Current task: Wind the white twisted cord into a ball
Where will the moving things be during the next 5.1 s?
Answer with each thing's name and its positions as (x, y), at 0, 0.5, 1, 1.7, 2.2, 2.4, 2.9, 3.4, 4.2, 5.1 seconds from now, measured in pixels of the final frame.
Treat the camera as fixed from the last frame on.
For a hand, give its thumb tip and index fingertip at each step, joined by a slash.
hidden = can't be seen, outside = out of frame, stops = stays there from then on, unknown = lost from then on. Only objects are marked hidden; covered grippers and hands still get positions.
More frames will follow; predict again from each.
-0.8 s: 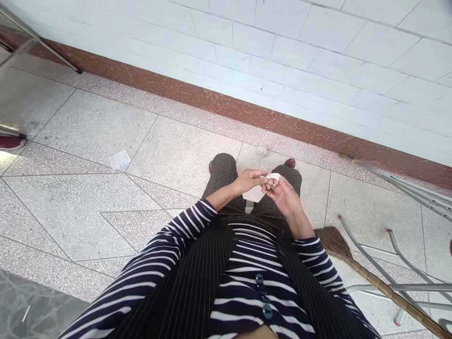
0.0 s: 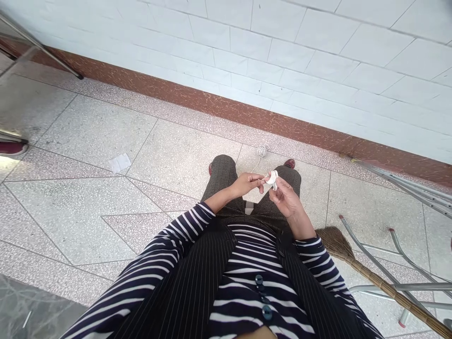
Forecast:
ball of white twisted cord: (273, 179) (272, 177) (270, 177) (268, 181) (272, 175) (271, 175) (268, 174) (269, 175) (276, 169) (264, 184)
left hand: (267, 182)/(269, 185) (254, 189)/(250, 195) (258, 185)/(257, 190) (265, 182)/(265, 187) (265, 177)/(269, 176) (267, 177)/(268, 179) (266, 175)/(266, 179) (263, 174)/(261, 179) (265, 183)/(262, 188) (263, 175)/(263, 179)
right hand: (275, 179)/(267, 174) (263, 195)/(267, 177) (264, 201)/(263, 171) (268, 199)/(262, 180) (273, 183)/(266, 173) (273, 179)/(266, 174) (268, 176)/(269, 175) (267, 178)/(268, 171) (273, 171)/(276, 170) (263, 187)/(266, 185)

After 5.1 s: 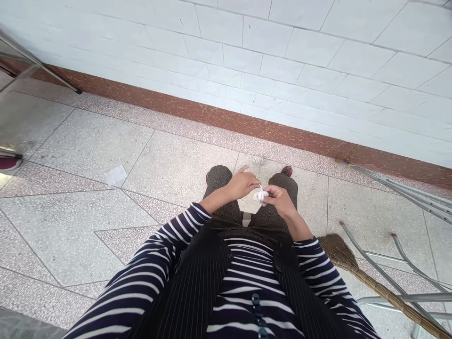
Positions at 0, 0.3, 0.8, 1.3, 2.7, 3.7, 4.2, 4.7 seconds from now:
ball of white twisted cord: (261, 195) (280, 184) (262, 201) (271, 190) (266, 193) (262, 204) (264, 199) (271, 190)
left hand: (259, 186)/(259, 189) (261, 193)/(261, 200) (259, 193)/(260, 198) (263, 175)/(268, 177) (259, 187)/(264, 189) (259, 201)/(254, 206) (257, 186)/(261, 191) (261, 178)/(268, 180)
right hand: (260, 198)/(263, 196) (279, 186)/(281, 179) (262, 206)/(264, 200) (271, 194)/(275, 187) (267, 197)/(267, 193) (262, 207)/(265, 203) (264, 202)/(266, 197) (270, 195)/(271, 179)

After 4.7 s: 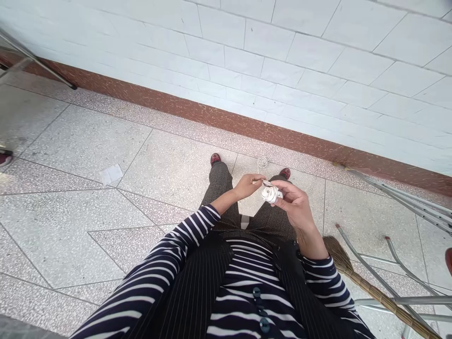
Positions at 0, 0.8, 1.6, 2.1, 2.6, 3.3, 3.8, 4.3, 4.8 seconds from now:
ball of white twisted cord: (270, 194) (263, 200) (277, 184) (260, 202) (268, 194) (263, 205) (263, 212) (272, 223) (266, 219)
left hand: (261, 181)/(267, 183) (257, 193)/(259, 198) (253, 198)/(254, 203) (257, 191)/(261, 195) (259, 192)/(261, 196) (259, 204)/(256, 207) (263, 202)/(262, 205) (247, 184)/(249, 184) (252, 145)/(259, 144)
right hand: (271, 199)/(271, 184) (262, 202)/(264, 197) (277, 185)/(281, 182) (260, 206)/(261, 201) (267, 198)/(268, 187) (262, 206)/(261, 201) (264, 217)/(260, 211) (273, 229)/(268, 217) (268, 225)/(266, 214)

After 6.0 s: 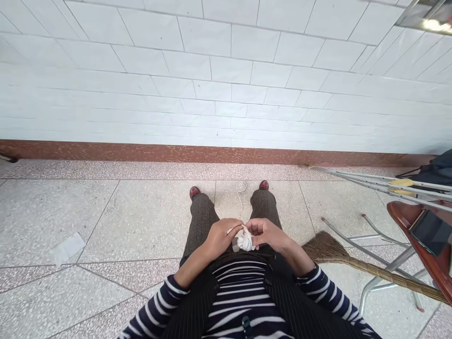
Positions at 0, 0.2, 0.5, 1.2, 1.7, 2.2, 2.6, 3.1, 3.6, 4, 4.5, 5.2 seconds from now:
ball of white twisted cord: (244, 240) (245, 246) (252, 244) (253, 225) (249, 236) (245, 226) (237, 216) (237, 190) (234, 152) (235, 192) (248, 177) (258, 182)
left hand: (243, 227)/(246, 232) (243, 231)/(243, 241) (246, 234)/(249, 239) (244, 208)/(243, 221) (246, 240)/(249, 238) (239, 226)/(243, 230) (233, 212)/(233, 221) (227, 190)/(231, 196) (222, 152)/(224, 157) (225, 195)/(229, 198) (237, 199)/(238, 204) (236, 178)/(237, 185)
right hand: (246, 246)/(245, 237) (246, 250)/(245, 238) (254, 247)/(246, 232) (255, 227)/(250, 220) (250, 236)/(246, 232) (246, 226)/(242, 222) (240, 218)/(239, 212) (237, 189)/(236, 184) (236, 146)/(233, 149) (234, 189)/(236, 188) (248, 179)/(249, 174) (258, 184)/(252, 169)

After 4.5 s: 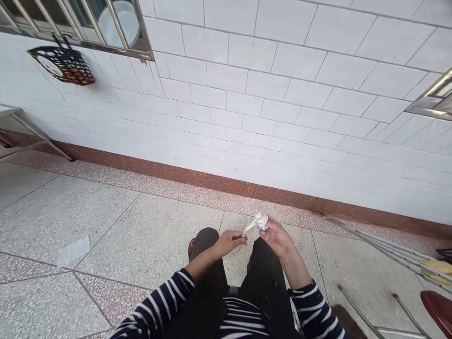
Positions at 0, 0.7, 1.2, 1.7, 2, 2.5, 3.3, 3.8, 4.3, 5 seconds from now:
ball of white twisted cord: (261, 221) (271, 230) (267, 237) (267, 225) (253, 247) (257, 246) (322, 285) (274, 239) (259, 241) (261, 236)
left hand: (247, 242)/(246, 247) (251, 221)/(249, 227) (255, 230)/(253, 237) (257, 253)/(257, 258) (248, 236)/(246, 242) (247, 237)/(250, 243) (224, 211)/(227, 212) (251, 226)/(254, 221) (260, 235)/(262, 237) (249, 223)/(246, 231)
right hand: (261, 224)/(263, 218) (271, 234)/(267, 216) (268, 241)/(264, 223) (268, 228)/(270, 223) (256, 251)/(254, 243) (257, 248)/(253, 233) (328, 281)/(318, 270) (274, 242)/(275, 230) (260, 244)/(259, 227) (265, 238)/(261, 231)

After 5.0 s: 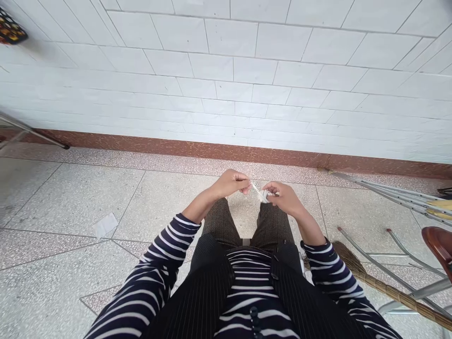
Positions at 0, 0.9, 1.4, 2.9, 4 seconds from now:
ball of white twisted cord: (263, 196) (271, 180) (270, 182) (270, 178) (259, 200)
left hand: (250, 185)/(247, 194) (264, 187)/(267, 189) (252, 185)/(252, 192) (254, 201)/(253, 208) (250, 198)/(254, 202)
right hand: (268, 197)/(263, 191) (272, 181)/(275, 174) (270, 185)/(272, 177) (269, 183)/(271, 177) (261, 201)/(260, 197)

